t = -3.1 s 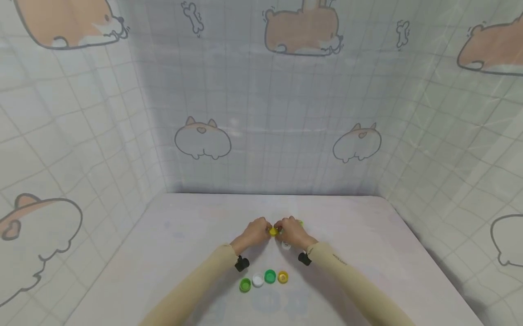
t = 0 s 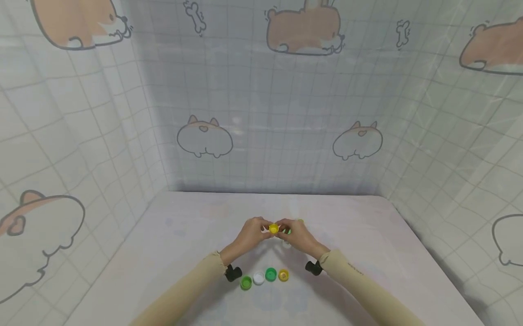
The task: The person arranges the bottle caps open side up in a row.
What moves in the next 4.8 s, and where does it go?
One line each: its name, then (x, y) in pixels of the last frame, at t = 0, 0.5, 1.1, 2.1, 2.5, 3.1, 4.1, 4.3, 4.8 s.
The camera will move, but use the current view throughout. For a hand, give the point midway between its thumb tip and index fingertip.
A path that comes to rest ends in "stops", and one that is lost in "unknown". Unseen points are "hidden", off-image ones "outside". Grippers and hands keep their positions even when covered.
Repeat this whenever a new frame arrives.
yellow bottle cap: (274, 229) (275, 232) (281, 236) (293, 269) stops
left hand: (267, 232) (267, 235) (274, 240) (286, 275) (286, 277) (287, 259) (283, 236) (284, 240) (282, 244)
right hand: (267, 232) (269, 235) (275, 241) (289, 275) (287, 276) (288, 260) (284, 231) (283, 237) (283, 241)

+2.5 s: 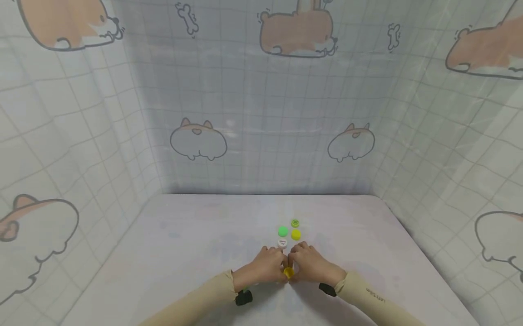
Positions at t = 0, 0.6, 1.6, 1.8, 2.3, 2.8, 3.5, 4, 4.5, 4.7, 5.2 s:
white bottle cap: (282, 243) (282, 243) (282, 243) (282, 243) (285, 239) (284, 239) (283, 232) stops
left hand: (282, 280) (283, 261) (279, 238) (280, 243) (278, 246) (277, 245) (275, 234) stops
right hand: (283, 279) (284, 263) (280, 233) (279, 239) (279, 244) (278, 244) (277, 234) (276, 227) (275, 228) (273, 231) (276, 233)

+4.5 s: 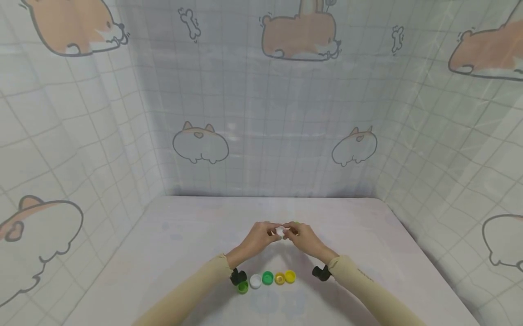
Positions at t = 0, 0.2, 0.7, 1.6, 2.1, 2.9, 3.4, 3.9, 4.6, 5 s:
white bottle cap: (280, 231) (280, 232) (282, 234) (301, 255) (302, 270) (302, 272) stops
left hand: (276, 234) (275, 235) (275, 237) (296, 261) (296, 278) (297, 276) (283, 250) (278, 236) stops
right hand: (275, 232) (274, 235) (277, 237) (298, 259) (299, 276) (296, 276) (290, 246) (285, 235) (280, 238) (279, 237)

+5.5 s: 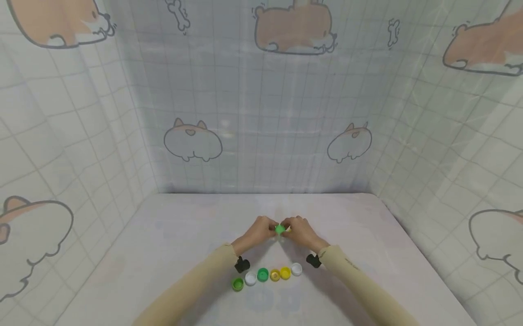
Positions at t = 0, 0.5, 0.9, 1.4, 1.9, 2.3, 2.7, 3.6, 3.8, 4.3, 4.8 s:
light green bottle cap: (279, 229) (278, 227) (277, 229) (274, 234) (275, 238) (285, 245) (307, 257) (310, 272) stops
left hand: (272, 233) (272, 230) (271, 232) (267, 238) (267, 244) (278, 251) (298, 264) (301, 281) (302, 284) (293, 256) (286, 235)
right hand: (274, 233) (273, 230) (272, 228) (268, 237) (269, 243) (280, 249) (301, 263) (307, 279) (305, 280) (294, 251) (288, 237)

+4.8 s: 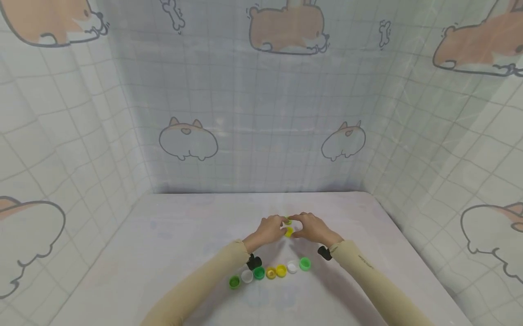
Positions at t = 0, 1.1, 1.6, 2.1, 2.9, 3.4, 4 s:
yellow bottle cap: (289, 232) (289, 232) (288, 232) (286, 227) (286, 221) (287, 227) (301, 234)
left hand: (282, 229) (281, 235) (280, 235) (278, 232) (279, 225) (280, 231) (294, 239)
right hand: (284, 230) (284, 235) (282, 235) (280, 230) (280, 220) (281, 231) (297, 238)

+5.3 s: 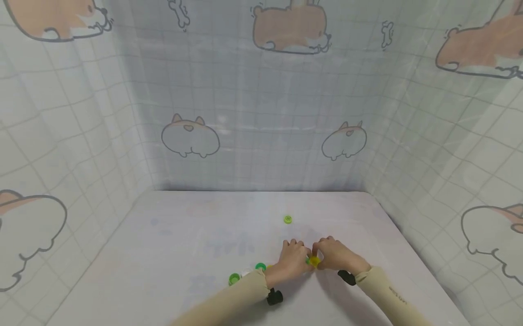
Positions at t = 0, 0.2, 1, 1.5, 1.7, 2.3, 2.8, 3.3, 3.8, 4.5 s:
left hand: (306, 267) (306, 268) (300, 253) (290, 242) (288, 238) (280, 221) (277, 221) (276, 223) (279, 220) (281, 223)
right hand: (311, 266) (311, 268) (302, 246) (296, 236) (294, 232) (282, 220) (279, 222) (279, 223) (278, 222) (281, 218)

